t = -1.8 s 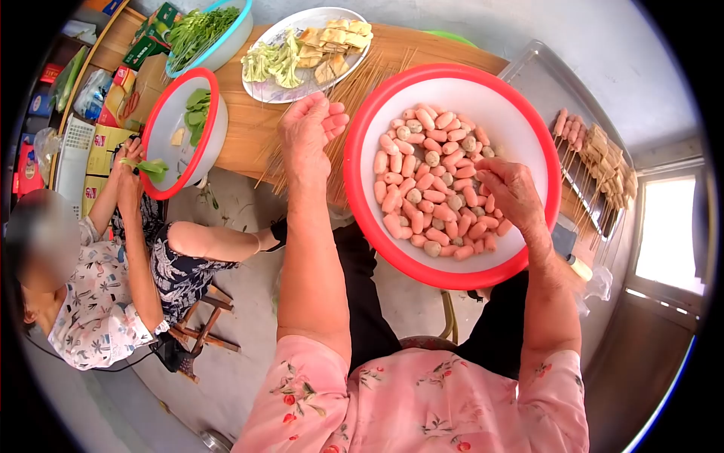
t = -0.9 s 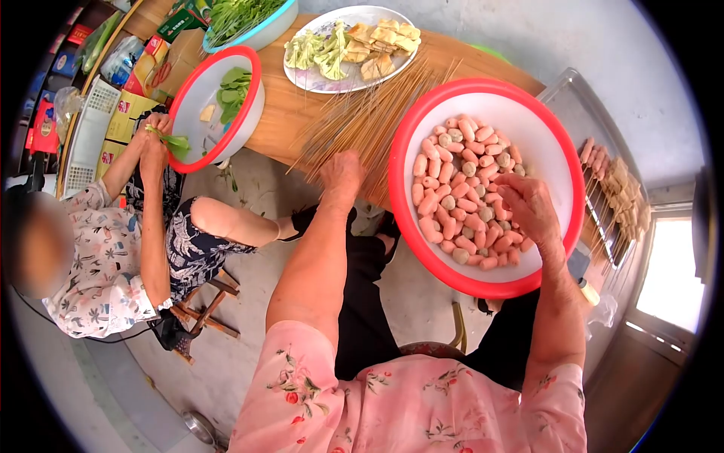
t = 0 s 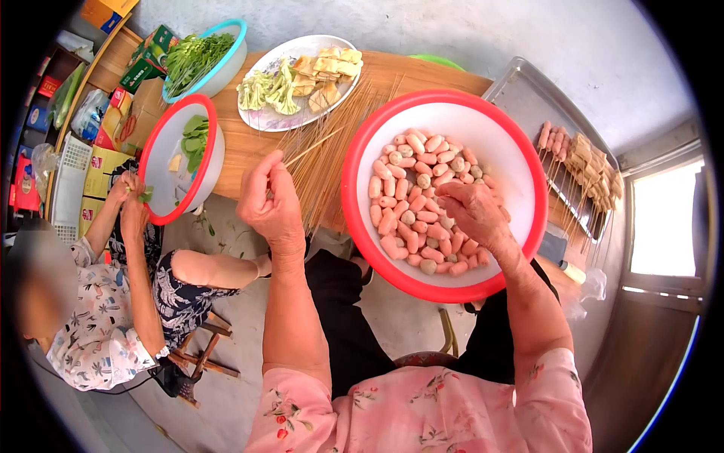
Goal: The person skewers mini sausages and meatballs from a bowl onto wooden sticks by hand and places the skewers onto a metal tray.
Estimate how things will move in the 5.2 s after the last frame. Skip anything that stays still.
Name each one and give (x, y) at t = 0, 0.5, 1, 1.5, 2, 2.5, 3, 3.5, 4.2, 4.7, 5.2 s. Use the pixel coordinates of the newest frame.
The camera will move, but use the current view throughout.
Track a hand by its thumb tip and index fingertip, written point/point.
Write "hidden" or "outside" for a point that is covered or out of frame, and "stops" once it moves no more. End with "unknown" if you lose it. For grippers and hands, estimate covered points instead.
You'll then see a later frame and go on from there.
wooden skewer: (313, 146) (473, 190) (530, 204) (535, 201) (546, 201) (551, 203) (547, 206) (548, 207) (549, 204) (500, 210) (488, 218)
pale pink mini sausage: hidden hidden hidden hidden hidden hidden hidden hidden (503, 184) (485, 149) (424, 140)
left hand: (276, 166)/(276, 152) (453, 246)/(467, 247) (421, 177)/(417, 168) (457, 187)/(459, 178) (478, 183)/(480, 178) (497, 217)/(499, 206) (481, 188)/(485, 176) (498, 211)/(502, 210) (504, 195)/(505, 183) (485, 162)/(485, 145) (412, 128)/(423, 142)
right hand: (446, 198)/(441, 193) (497, 147)/(472, 148) (547, 148)/(532, 148) (554, 151)/(538, 150) (567, 155)/(553, 153) (572, 157)/(556, 153) (567, 156)/(553, 156) (571, 156)/(556, 155) (558, 157)/(547, 159) (496, 165)/(486, 161) (473, 178)/(462, 172)

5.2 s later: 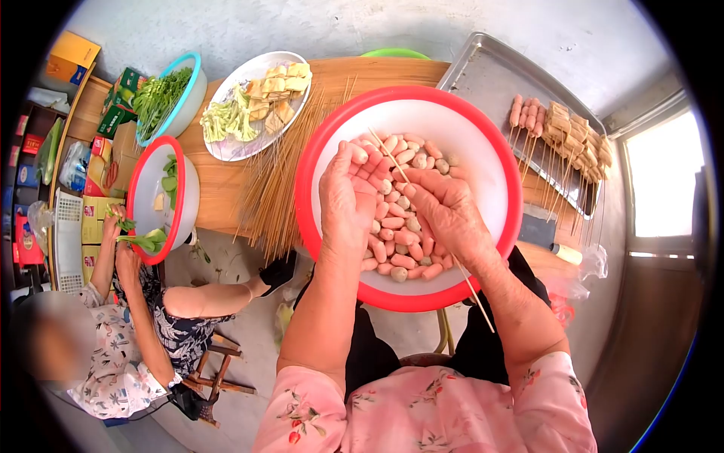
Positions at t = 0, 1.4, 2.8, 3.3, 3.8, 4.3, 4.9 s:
wooden skewer: (433, 226) (428, 251) (419, 263) (417, 264) (414, 261) (412, 258) (403, 229)
pale pink mini sausage: (358, 153) (353, 159) (358, 166) (362, 167) (361, 166) (362, 167) (364, 172)
left hand: (343, 143)/(357, 155) (339, 138)/(355, 152) (345, 138)/(357, 153) (353, 138)/(363, 155) (351, 140)/(366, 157) (352, 142)/(368, 158) (354, 145)/(376, 156)
right hand: (408, 187)/(398, 180) (402, 214)/(396, 213) (386, 217)/(393, 236) (384, 213)/(390, 229) (381, 209)/(385, 223) (383, 203)/(385, 214) (385, 197)/(387, 208)

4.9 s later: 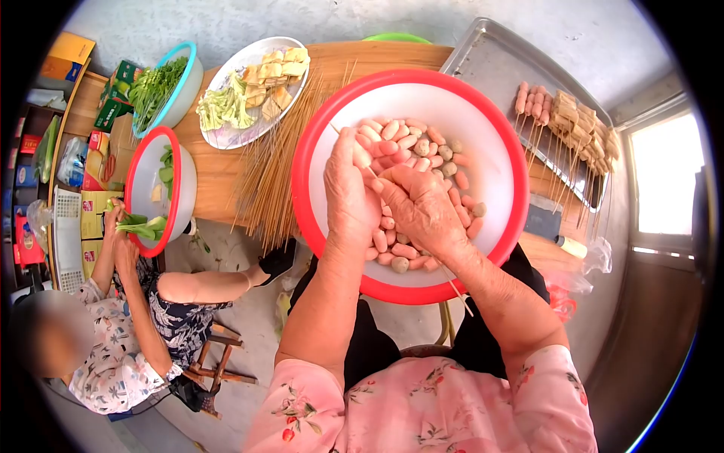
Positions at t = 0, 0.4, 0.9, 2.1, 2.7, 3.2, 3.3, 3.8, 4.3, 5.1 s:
wooden skewer: (402, 217) (390, 202) (437, 175) (463, 177) (421, 229) (422, 229) (423, 229) (424, 229) (424, 229) (412, 242)
pale pink mini sausage: (360, 156) (350, 151) (416, 127) (442, 129) (391, 193) (393, 193) (393, 192) (393, 193) (392, 191) (378, 198)
pink mini sausage: hidden hidden (396, 133) (390, 134) (328, 136) (330, 136) (328, 136) (332, 135) (338, 136) (329, 141)
left hand: (349, 128)/(372, 139) (335, 128)/(360, 137) (383, 130)/(393, 139) (393, 130)/(400, 129) (312, 121)/(326, 123) (316, 120)/(329, 123) (313, 122)/(327, 127) (314, 123)/(327, 136) (324, 117)/(337, 122) (314, 114)/(333, 122)
right hand: (383, 183)/(384, 195) (379, 191)/(387, 205) (426, 139)/(422, 158) (456, 140)/(455, 168) (411, 213)/(409, 223) (410, 211)/(414, 224) (409, 212)/(412, 225) (411, 212)/(415, 223) (407, 208)/(412, 224) (392, 222)/(395, 231)

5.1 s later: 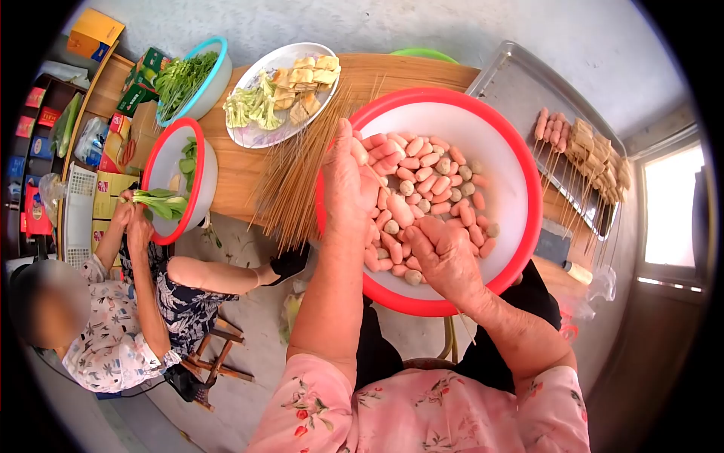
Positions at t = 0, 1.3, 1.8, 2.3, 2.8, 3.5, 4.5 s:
wooden skewer: (428, 254) (434, 263) (496, 224) (541, 206) (548, 230) (553, 266) (529, 256)
pale pink mini sausage: (399, 210) (404, 211) (489, 177) (541, 155) (547, 184) (567, 215) (531, 206)
pink mini sausage: (358, 151) (371, 157) hidden hidden hidden hidden hidden
left hand: (345, 124)/(363, 133) (361, 131)/(364, 144) (371, 137)/(375, 143) (416, 189)/(417, 184) (396, 242)/(406, 230) (455, 268)/(463, 264) (397, 242)/(400, 232)
right hand: (411, 233)/(412, 242) (415, 232)/(414, 250) (492, 198)/(478, 214) (542, 167)/(527, 178) (547, 202)/(534, 209) (563, 228)/(548, 232) (532, 223)/(516, 232)

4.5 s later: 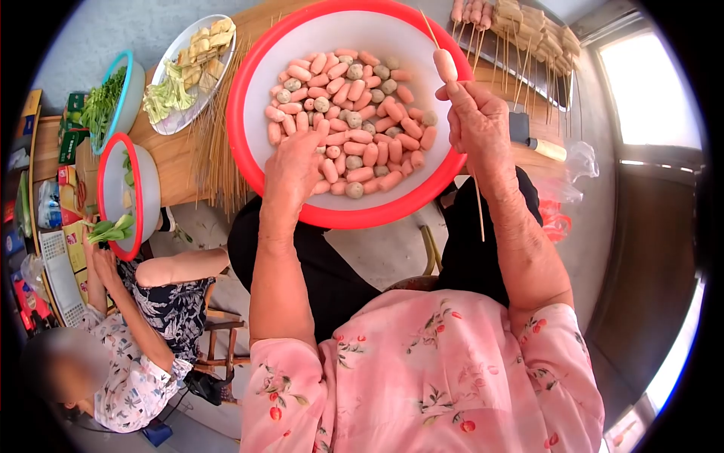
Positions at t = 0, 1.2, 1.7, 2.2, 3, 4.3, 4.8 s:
wooden skewer: (466, 122) (456, 119) (458, 119) (452, 118) (418, 154) (430, 217) (440, 210)
pale pink mini sausage: (446, 66) (436, 67) (438, 67) (430, 68) (390, 99) (412, 180) (426, 174)
pink mini sausage: hidden hidden hidden (272, 116) hidden (259, 175) (282, 165)
left hand: (319, 157)/(320, 146) (302, 143)/(296, 131) (305, 125)/(307, 117) (262, 126)/(267, 113) (342, 155)/(352, 136) (270, 176)/(266, 155) (326, 160)/(321, 151)
right hand: (453, 83)/(440, 101) (441, 82)/(430, 97) (443, 82)/(432, 101) (437, 79)/(427, 102) (398, 120)/(390, 130) (416, 212)/(418, 203) (429, 203)/(430, 194)

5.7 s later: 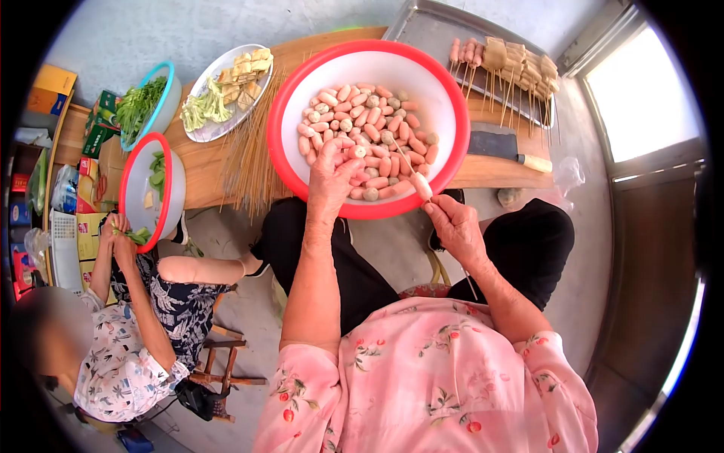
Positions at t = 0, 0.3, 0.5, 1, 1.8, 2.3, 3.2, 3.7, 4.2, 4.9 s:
wooden skewer: (439, 220) (427, 230) (425, 231) (421, 234) (416, 234) (399, 241) (377, 218) (411, 201) (455, 205) (455, 207)
pale pink mini sausage: (421, 186) (403, 196) (402, 197) (397, 202) (389, 199) (373, 201) (352, 176) (391, 160) (443, 172) (441, 176)
pink mini sausage: (355, 152) (356, 151) (356, 151) (345, 150) (351, 154) (343, 157) (341, 154) (378, 137) (433, 148) (432, 153)
left hand: (358, 162)/(355, 145) (359, 154)/(355, 142) (348, 148)/(350, 142) (335, 141)/(342, 143) (344, 141)/(348, 141) (335, 131)/(347, 140) (337, 135)/(349, 141) (316, 130)/(331, 131) (365, 175)/(373, 163) (405, 182)/(398, 173)
right hand: (428, 205)/(430, 202) (412, 218)/(414, 210) (411, 218)/(413, 210) (407, 223)/(407, 215) (398, 219)/(401, 219) (382, 216)/(383, 220) (358, 187)/(363, 192) (392, 176)/(395, 181) (443, 192)/(448, 192) (443, 197)/(446, 196)

